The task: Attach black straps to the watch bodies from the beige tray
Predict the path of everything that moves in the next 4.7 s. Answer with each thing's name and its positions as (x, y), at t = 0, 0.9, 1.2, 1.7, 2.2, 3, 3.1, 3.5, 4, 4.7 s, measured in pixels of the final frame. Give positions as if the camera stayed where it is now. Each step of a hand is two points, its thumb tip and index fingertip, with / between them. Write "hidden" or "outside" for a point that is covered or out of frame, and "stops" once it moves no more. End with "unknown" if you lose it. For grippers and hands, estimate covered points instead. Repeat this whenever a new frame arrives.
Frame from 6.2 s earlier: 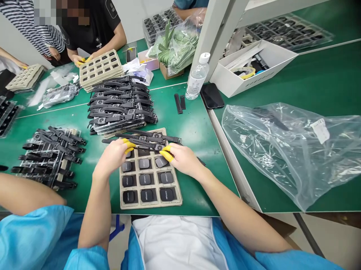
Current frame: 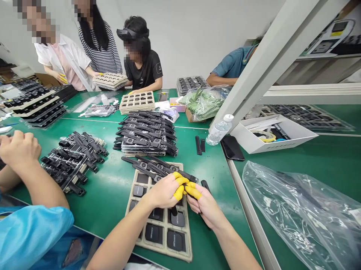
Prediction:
black smartwatch: (184, 185) (182, 188) (177, 180) (145, 178) stops
black smartwatch: (175, 198) (175, 198) (175, 198) (175, 198) (175, 198) (176, 183) (173, 178) (172, 184) (177, 187) (179, 186)
pair of black watch straps: hidden hidden hidden (208, 194) (208, 192) (214, 178) (210, 194) (181, 200) (185, 200) (187, 199)
left hand: (181, 189)/(190, 184) (181, 192)/(186, 186) (168, 183)/(175, 175) (136, 174)/(139, 177) (144, 175)/(142, 174) (177, 186)/(177, 184) (175, 180)/(176, 175) (171, 186)/(180, 176) (172, 188)/(185, 182) (175, 189)/(184, 181)
right hand: (186, 184)/(188, 193) (184, 184)/(187, 194) (181, 189)/(181, 190) (174, 195)/(171, 193) (207, 196)/(215, 198) (215, 183)/(212, 177) (213, 196)/(198, 186) (173, 195)/(173, 194) (179, 189)/(178, 195) (183, 186)/(185, 195)

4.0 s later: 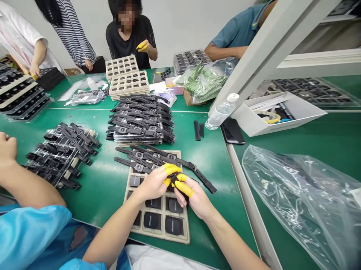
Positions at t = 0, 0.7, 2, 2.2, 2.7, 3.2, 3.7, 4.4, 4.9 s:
black smartwatch: (174, 178) (175, 176) (174, 178) (174, 178) (176, 179) (176, 179) (175, 179) (175, 183) (169, 171)
pair of black watch straps: (182, 192) (185, 191) (173, 195) (173, 195) hidden hidden hidden hidden hidden
left hand: (169, 178)/(182, 171) (172, 179)/(181, 170) (167, 179)/(182, 171) (168, 179)/(182, 171) (174, 183)/(182, 173) (173, 181)/(183, 174) (173, 178)/(183, 174) (172, 185)/(178, 177) (153, 168)/(157, 165)
right hand: (176, 180)/(174, 185) (180, 176)/(182, 184) (173, 180)/(176, 188) (175, 180)/(176, 187) (178, 178)/(182, 187) (177, 178)/(179, 186) (178, 179)/(179, 186) (174, 180)/(179, 186) (183, 179)/(183, 184)

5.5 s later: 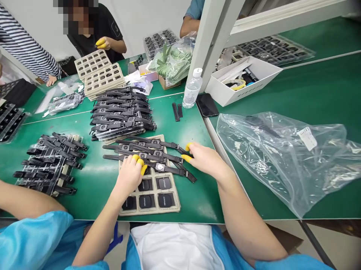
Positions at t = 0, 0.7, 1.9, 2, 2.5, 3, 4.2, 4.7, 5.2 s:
black smartwatch: (143, 165) (143, 159) (156, 163) (157, 164) (157, 165) (157, 161) (157, 162) (160, 165) (159, 164)
pair of black watch straps: (186, 153) (190, 156) (165, 168) (165, 168) (165, 168) (165, 168) (161, 176) hidden hidden
left hand: (144, 166)/(142, 165) (144, 162)/(146, 159) (156, 166)/(162, 157) (156, 168)/(161, 159) (155, 168)/(159, 164) (157, 165)/(159, 155) (153, 164)/(162, 153) (158, 168)/(164, 158) (157, 167)/(164, 157)
right hand: (185, 157)/(188, 156) (182, 143)/(186, 145) (157, 160)/(163, 165) (157, 160)/(162, 166) (156, 161)/(162, 167) (158, 158)/(163, 165) (156, 163)/(161, 166) (157, 163)/(163, 165) (158, 163)/(164, 165)

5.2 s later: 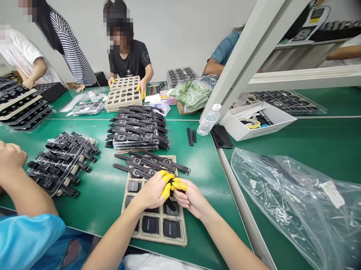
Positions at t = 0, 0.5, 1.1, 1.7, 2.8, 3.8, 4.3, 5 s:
black smartwatch: (171, 184) (170, 180) (149, 193) (150, 187) (150, 187) hidden hidden hidden
black smartwatch: (134, 187) (134, 187) hidden hidden (131, 187) (169, 180) (169, 181) (172, 180)
pair of black watch straps: hidden hidden hidden (197, 202) (208, 162) (182, 201) (182, 201) (185, 199)
left hand: (168, 187)/(176, 178) (168, 186)/(174, 172) (137, 184)/(140, 188) (131, 186)/(130, 186) (131, 186)/(132, 185) (165, 183)/(178, 176) (164, 185)/(177, 176) (168, 184)/(177, 174)
right hand: (172, 183)/(176, 186) (172, 180)/(173, 185) (167, 197)/(166, 199) (198, 188)/(199, 186) (210, 169)/(209, 166) (171, 182)/(170, 189) (171, 182)/(170, 189) (175, 178)/(174, 186)

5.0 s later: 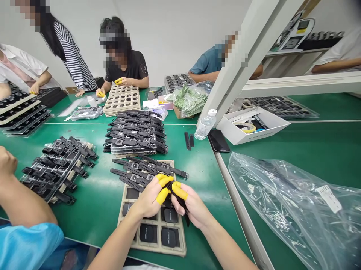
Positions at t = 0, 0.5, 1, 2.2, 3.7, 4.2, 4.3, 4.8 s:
black smartwatch: (169, 186) (165, 185) (145, 169) (169, 190) (168, 189) (147, 187) (142, 195) (131, 199)
pair of black watch straps: (183, 206) (184, 204) (170, 197) hidden hidden hidden hidden hidden
left hand: (166, 190)/(174, 179) (168, 189)/(169, 180) (150, 170)/(149, 165) (165, 194)/(174, 184) (165, 193)/(174, 184) (131, 184)/(141, 183) (121, 188)/(133, 189) (123, 192)/(125, 196)
right hand: (172, 184)/(171, 192) (174, 183)/(172, 191) (169, 188)/(170, 191) (168, 189)/(171, 192) (168, 187)/(170, 193) (165, 195)/(166, 199) (158, 203)/(159, 205) (150, 213)/(151, 211)

